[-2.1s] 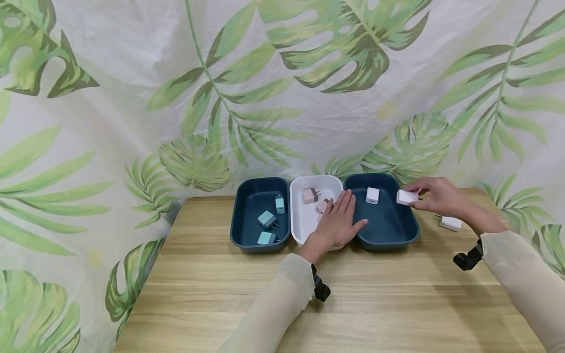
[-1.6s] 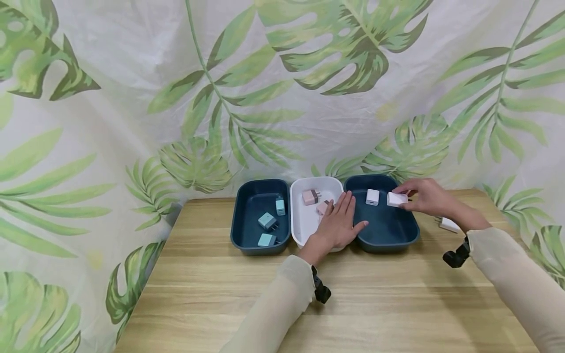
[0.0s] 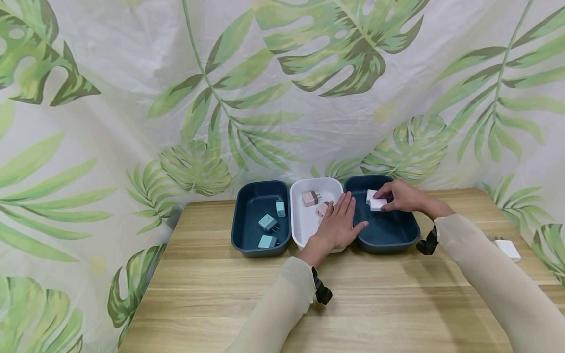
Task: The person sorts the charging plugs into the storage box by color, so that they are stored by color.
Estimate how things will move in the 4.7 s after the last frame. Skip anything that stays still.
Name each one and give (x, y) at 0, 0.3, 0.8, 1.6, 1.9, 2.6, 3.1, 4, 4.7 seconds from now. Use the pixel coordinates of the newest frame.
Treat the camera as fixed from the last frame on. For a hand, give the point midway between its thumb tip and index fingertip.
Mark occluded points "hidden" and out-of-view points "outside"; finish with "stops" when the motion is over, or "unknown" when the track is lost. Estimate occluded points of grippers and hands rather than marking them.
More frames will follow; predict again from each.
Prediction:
right hand: (366, 204) (364, 207) (365, 203) (368, 201) (372, 201) (386, 202) (399, 202) (422, 213) (430, 222)

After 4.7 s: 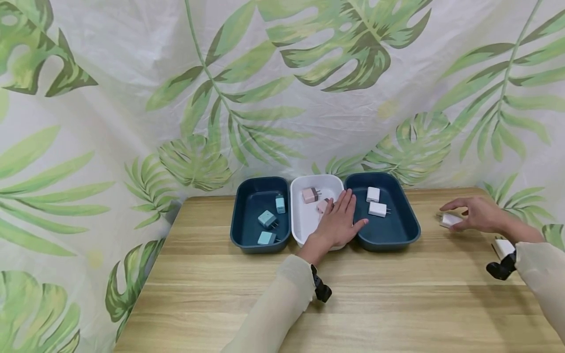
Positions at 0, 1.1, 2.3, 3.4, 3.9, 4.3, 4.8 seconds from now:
white charging plug: (452, 221) (452, 220) (452, 221) (443, 208) (438, 203) (432, 200) (423, 200)
right hand: (430, 220) (431, 220) (431, 221) (423, 208) (417, 202) (412, 201) (402, 199)

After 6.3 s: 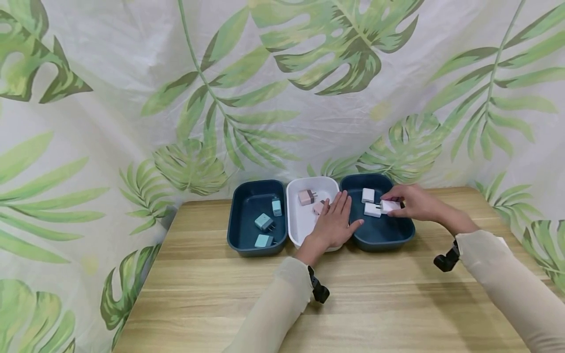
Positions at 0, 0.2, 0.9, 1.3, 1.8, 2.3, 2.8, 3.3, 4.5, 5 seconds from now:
white charging plug: (390, 207) (388, 209) (383, 213) (382, 216) (380, 217) (381, 222) stops
right hand: (373, 207) (370, 209) (366, 213) (364, 215) (363, 216) (364, 214) (366, 213) (371, 211) (396, 209) (415, 214)

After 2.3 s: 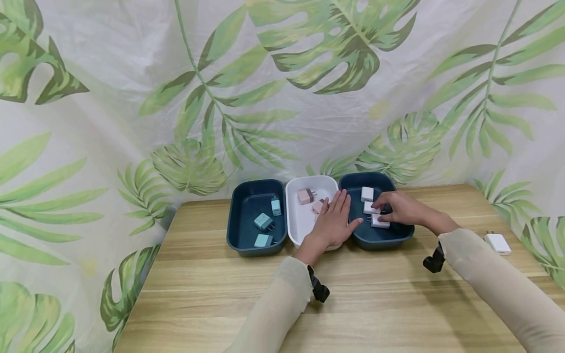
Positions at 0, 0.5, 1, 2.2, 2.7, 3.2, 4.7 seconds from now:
right hand: (364, 213) (365, 212) (370, 210) (395, 207) (414, 212) (430, 216) (469, 234)

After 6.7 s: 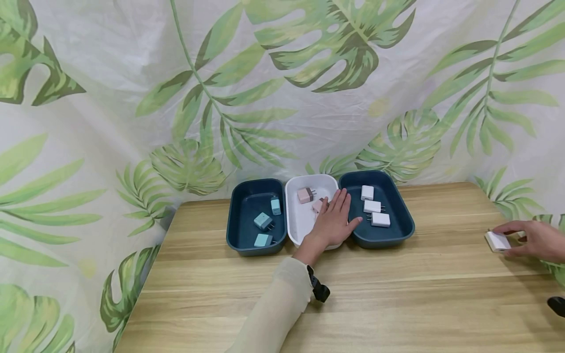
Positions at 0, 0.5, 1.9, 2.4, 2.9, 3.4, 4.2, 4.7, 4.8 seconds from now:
white charging plug: (498, 241) (497, 240) (488, 234) (479, 229) (470, 225) (461, 219) (442, 210) (433, 210) (432, 210)
right hand: (485, 242) (484, 240) (472, 235) (462, 228) (453, 225) (444, 220) (428, 213) (420, 212) (418, 212)

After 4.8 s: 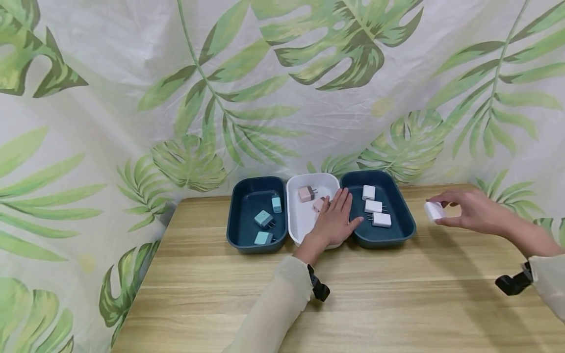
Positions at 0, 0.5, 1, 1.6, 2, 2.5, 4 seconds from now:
white charging plug: (434, 211) (427, 210) (420, 210) (410, 210) (403, 212) (395, 217) (385, 224)
right hand: (420, 213) (413, 212) (405, 211) (395, 212) (389, 213) (380, 218) (372, 225)

